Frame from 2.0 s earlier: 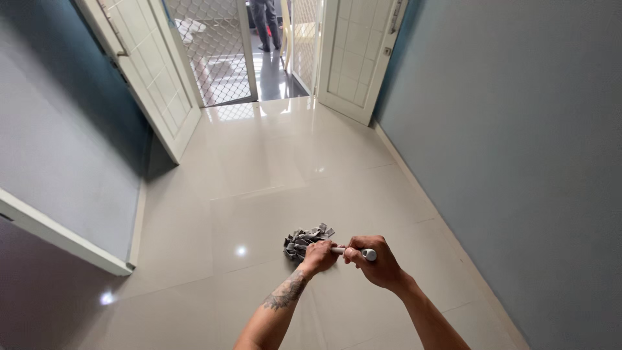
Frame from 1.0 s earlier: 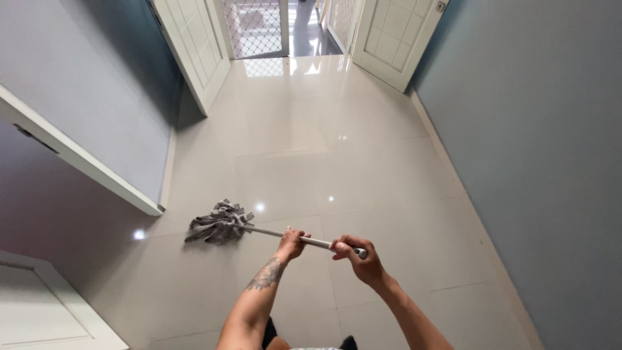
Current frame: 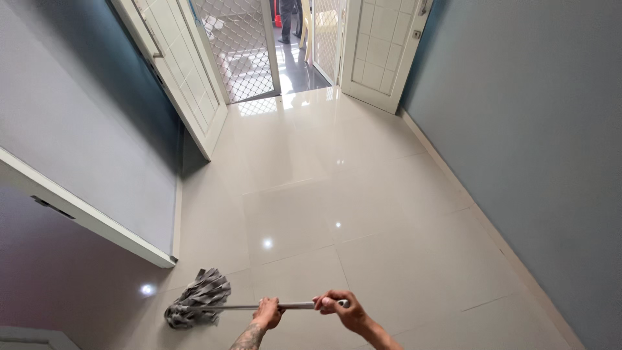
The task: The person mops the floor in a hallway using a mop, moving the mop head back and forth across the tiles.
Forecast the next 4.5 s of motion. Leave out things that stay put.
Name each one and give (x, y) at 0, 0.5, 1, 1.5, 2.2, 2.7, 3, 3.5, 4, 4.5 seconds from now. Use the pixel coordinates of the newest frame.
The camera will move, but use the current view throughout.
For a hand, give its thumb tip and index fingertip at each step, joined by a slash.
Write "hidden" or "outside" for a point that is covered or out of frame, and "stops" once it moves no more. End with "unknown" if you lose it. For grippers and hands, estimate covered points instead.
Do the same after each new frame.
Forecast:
grey strip mop with metal handle: (243, 307) (291, 283) (377, 251) (280, 302) (326, 299) (371, 291) (313, 319) outside (363, 304) (393, 301)
left hand: (289, 306)/(280, 304) (334, 277)/(330, 287) (401, 266)/(388, 269) (322, 296)/(315, 294) (355, 295)/(346, 300) (398, 302)/(385, 302) (354, 319)/(346, 315) (310, 337)/(296, 338) (390, 299)/(377, 307) (403, 320)/(399, 310)
right hand: (323, 296)/(319, 306) (372, 276)/(368, 287) (426, 286)/(442, 292) (358, 303)/(356, 311) (372, 348)/outside outside outside outside outside outside

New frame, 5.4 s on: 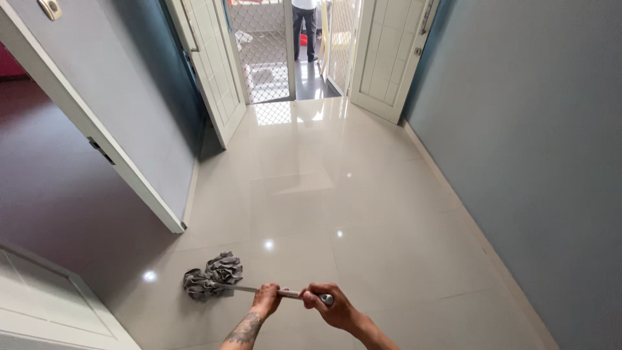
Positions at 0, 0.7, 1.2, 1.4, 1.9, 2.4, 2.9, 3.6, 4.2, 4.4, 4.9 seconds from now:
grey strip mop with metal handle: (247, 289) (351, 258) (253, 291) (253, 298) (348, 271) (336, 284) (256, 322) (356, 314) (272, 348) outside (302, 346)
left hand: (290, 287)/(280, 293) (374, 276)/(367, 276) (292, 296)/(284, 290) (292, 303)/(283, 293) (371, 286)/(366, 276) (368, 301)/(361, 293) (295, 325)/(287, 315) (373, 328)/(367, 321) (319, 347)/(309, 341) outside (348, 346)/(338, 344)
right hand: (303, 288)/(303, 298) (385, 289)/(400, 295) (313, 296)/(312, 305) (309, 309)/(309, 318) (391, 300)/(403, 311) (409, 308)/(415, 320) (326, 339)/(323, 347) outside outside outside outside

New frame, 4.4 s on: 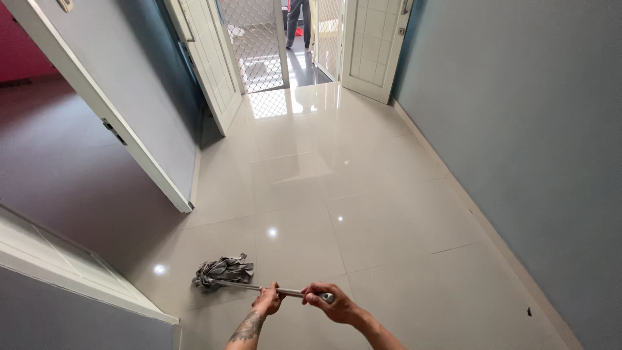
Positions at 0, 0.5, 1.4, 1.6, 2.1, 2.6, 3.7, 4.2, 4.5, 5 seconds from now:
grey strip mop with metal handle: (249, 286) (308, 263) (292, 267) (289, 277) (349, 253) (273, 293) (324, 298) outside outside outside
left hand: (289, 292)/(280, 288) (347, 272)/(338, 273) (334, 267)/(323, 274) (336, 271)/(326, 279) (372, 270)/(372, 264) (319, 285)/(311, 291) (372, 300)/(366, 299) outside outside outside
right hand: (306, 297)/(306, 302) (363, 274)/(372, 289) (357, 256)/(356, 271) (367, 263)/(370, 281) (369, 269)/(382, 282) (346, 275)/(345, 290) (397, 311)/(410, 330) outside outside outside

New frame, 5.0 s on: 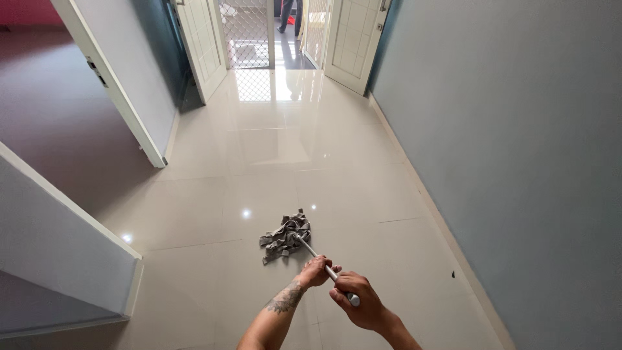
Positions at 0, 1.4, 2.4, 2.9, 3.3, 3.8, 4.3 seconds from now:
grey strip mop with metal handle: (311, 250) (296, 283) (184, 344) (263, 348) (327, 335) outside outside
left hand: (341, 268)/(332, 271) (337, 288)/(326, 295) (246, 349)/(239, 339) (310, 343)/(302, 341) (352, 349)/(347, 337) (278, 331)/(272, 325) (268, 345)/(267, 342)
right hand: (331, 291)/(347, 296) (345, 321)/(356, 335) outside outside outside (308, 332)/outside outside

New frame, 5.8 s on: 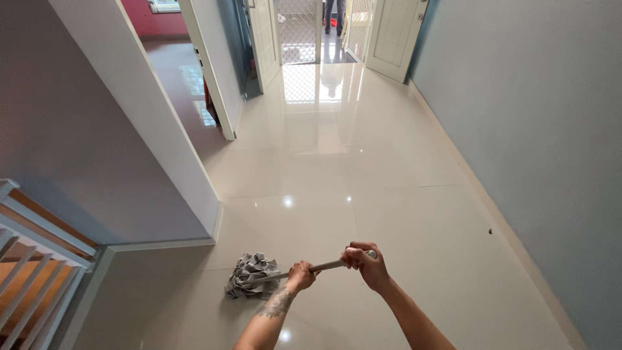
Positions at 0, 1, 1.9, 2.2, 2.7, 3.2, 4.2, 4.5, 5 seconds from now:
grey strip mop with metal handle: (277, 277) (325, 274) (339, 290) (364, 306) (256, 341) (329, 328) outside outside (498, 303)
left hand: (321, 269)/(318, 274) (361, 278)/(356, 285) (372, 297)/(371, 297) (376, 319)/(379, 314) (306, 329)/(300, 329) (363, 316)/(361, 326) outside outside (492, 314)/(490, 320)
right hand: (350, 249)/(361, 262) (388, 272)/(401, 288) (378, 310)/(392, 332) outside (352, 328)/(355, 340) outside outside outside outside

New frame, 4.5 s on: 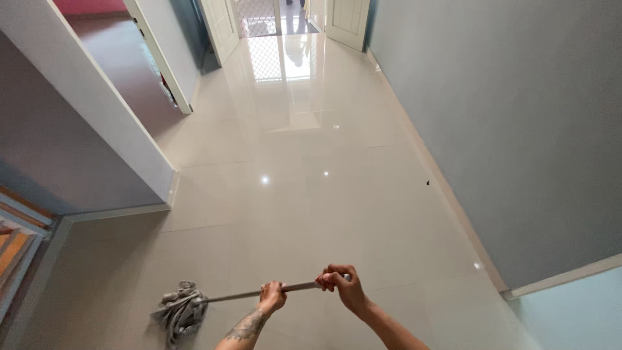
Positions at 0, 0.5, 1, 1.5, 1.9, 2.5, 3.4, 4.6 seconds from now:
grey strip mop with metal handle: (243, 295) (379, 228) (325, 234) (349, 228) (434, 203) (361, 221) (465, 157) (389, 142)
left hand: (288, 285)/(285, 288) (388, 244)/(388, 249) (358, 242)/(356, 244) (380, 232)/(378, 234) (452, 223)/(445, 224) (392, 226)/(383, 229) (479, 180)/(470, 180) (416, 162)/(406, 170)
right hand: (327, 274)/(332, 285) (378, 273)/(392, 278) (404, 226)/(413, 235) (441, 210)/(451, 220) (493, 207)/(502, 216) (449, 186)/(451, 194) (499, 158)/(509, 166) (459, 129)/(457, 140)

